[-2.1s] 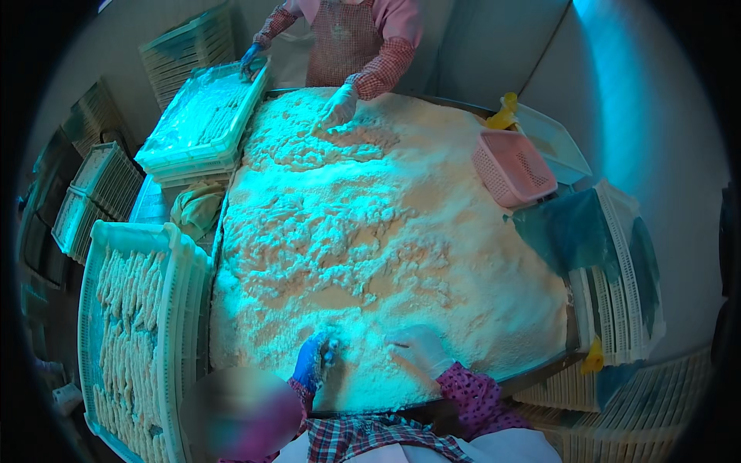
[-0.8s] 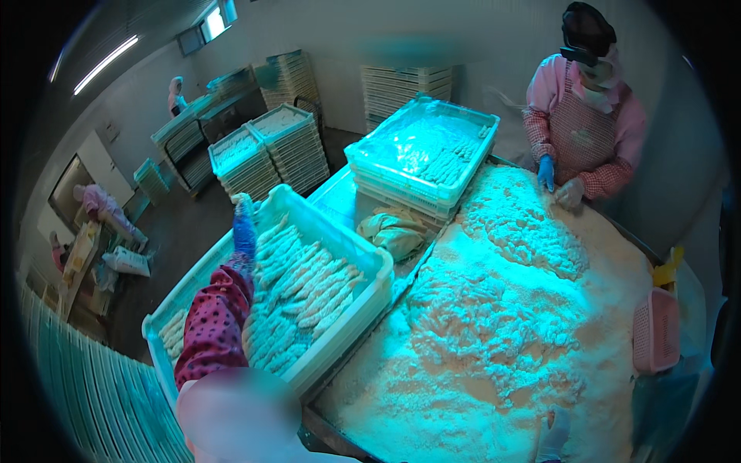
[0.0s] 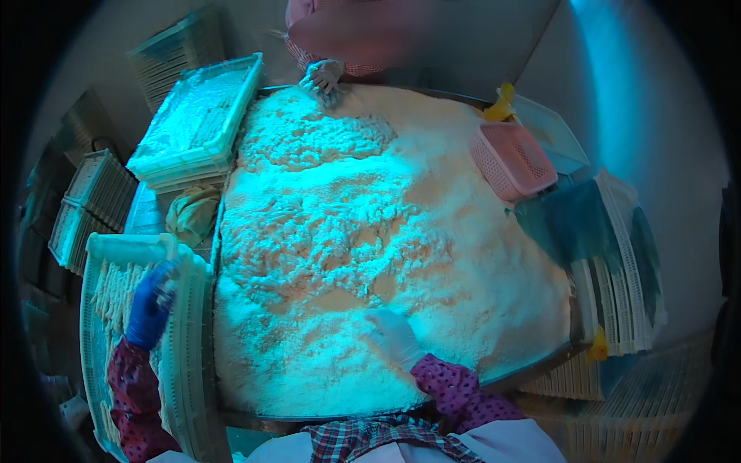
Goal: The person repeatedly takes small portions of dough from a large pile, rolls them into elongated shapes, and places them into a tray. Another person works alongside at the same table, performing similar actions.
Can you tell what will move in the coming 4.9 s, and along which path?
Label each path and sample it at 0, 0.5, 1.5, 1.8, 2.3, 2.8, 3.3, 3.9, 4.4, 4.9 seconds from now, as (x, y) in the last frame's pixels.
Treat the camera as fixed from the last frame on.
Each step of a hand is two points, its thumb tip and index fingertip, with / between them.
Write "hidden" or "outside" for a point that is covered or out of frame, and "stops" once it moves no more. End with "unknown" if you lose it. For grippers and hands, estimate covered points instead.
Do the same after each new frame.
bunch of floured dough strips: hidden hidden (338, 345) (347, 355) (301, 349) (91, 415) hidden hidden hidden hidden
bunch of floured dough strips: hidden hidden hidden hidden hidden hidden hidden hidden (376, 339) (348, 336)
left hand: (173, 290)/(176, 265) (362, 365)/(351, 328) (330, 331)/(341, 331) (346, 343)/(355, 335) (276, 338)/(298, 329) (85, 420)/(88, 409) (96, 359)/(96, 339) (358, 349)/(368, 338) (355, 348)/(365, 339) (352, 340)/(346, 324)
right hand: (367, 333)/(373, 314) (373, 343)/(376, 304) (385, 336)/(382, 315) (353, 340)/(350, 314) (342, 352)/(331, 351) (409, 310)/(406, 301) (388, 331)/(380, 316) (404, 326)/(401, 316) (406, 340)/(400, 326) (392, 346)/(389, 336)

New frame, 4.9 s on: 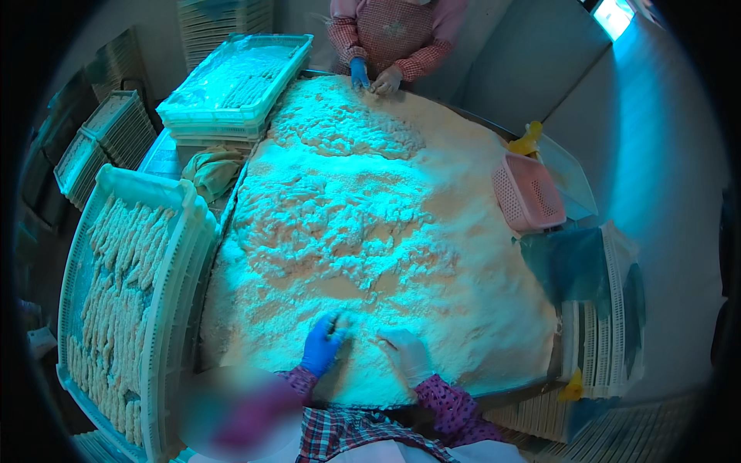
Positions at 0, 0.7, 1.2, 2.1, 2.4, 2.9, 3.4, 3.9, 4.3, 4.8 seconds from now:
bunch of floured dough strips: (342, 325) (348, 338) (317, 335) hidden hidden hidden hidden hidden hidden hidden
bunch of floured dough strips: hidden hidden hidden hidden hidden (377, 293) (359, 327) (354, 304) (311, 327) (329, 328)
left hand: (345, 329)/(342, 313) (349, 342)/(344, 307) (305, 326)/(324, 319) (82, 289)/(85, 282) (159, 328)/(152, 295) (342, 342)/(343, 318) (347, 338)/(353, 317) (358, 304)/(356, 298) (312, 341)/(319, 317) (332, 331)/(327, 315)
right hand: (383, 344)/(382, 334) (354, 332)/(348, 305) (319, 333)/(319, 303) (357, 280)/(353, 272) (360, 325)/(360, 316) (379, 302)/(386, 300) (369, 336)/(371, 317) (391, 292)/(400, 284) (407, 341)/(407, 327) (384, 321)/(395, 295)

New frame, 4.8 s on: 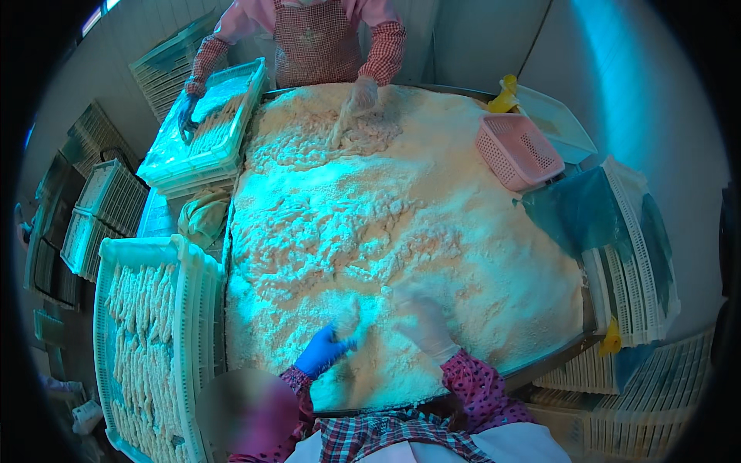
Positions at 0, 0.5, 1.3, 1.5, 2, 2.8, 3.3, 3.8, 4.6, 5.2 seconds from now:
bunch of floured dough strips: (348, 336) (331, 324) (339, 350) (329, 337) (330, 350) (344, 332) (224, 342) (117, 346) hidden hidden
left hand: (352, 339)/(345, 324) (333, 325)/(335, 315) (326, 339)/(347, 331) (315, 321)/(330, 313) (330, 356)/(331, 339) (319, 376)/(305, 341) (199, 344)/(224, 321) (100, 354)/(106, 355) (217, 351)/(212, 322) (320, 327)/(319, 319)
right hand: (399, 318)/(403, 290) (395, 319)/(398, 299) (333, 344)/(323, 316) (365, 305)/(382, 277) (400, 324)/(400, 311) (317, 382)/(301, 353) (383, 326)/(383, 317) (403, 317)/(406, 303) (402, 320)/(403, 303) (416, 312)/(418, 303)

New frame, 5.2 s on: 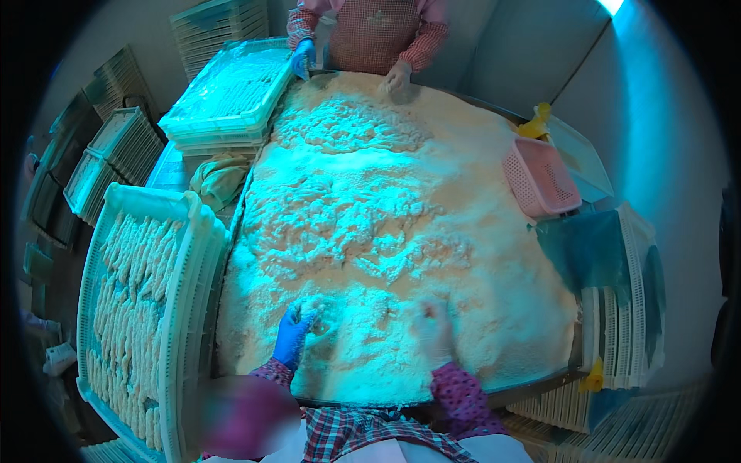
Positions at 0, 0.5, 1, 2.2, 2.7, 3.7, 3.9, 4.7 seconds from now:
bunch of floured dough strips: (311, 314) (329, 337) (344, 329) (331, 331) (327, 341) hidden hidden hidden
left hand: (316, 313)/(316, 306) (327, 321)/(333, 316) (324, 312)/(344, 296) (338, 330)/(334, 325) (312, 328)/(334, 318) (84, 290)/(90, 289) (84, 306)/(90, 297) (325, 320)/(344, 309)
right hand: (413, 315)/(417, 306) (399, 340)/(395, 323) (351, 365)/(345, 345) (390, 312)/(391, 299) (337, 347)/(345, 311) (386, 332)/(382, 324) (366, 339)/(362, 325) (401, 325)/(399, 312)

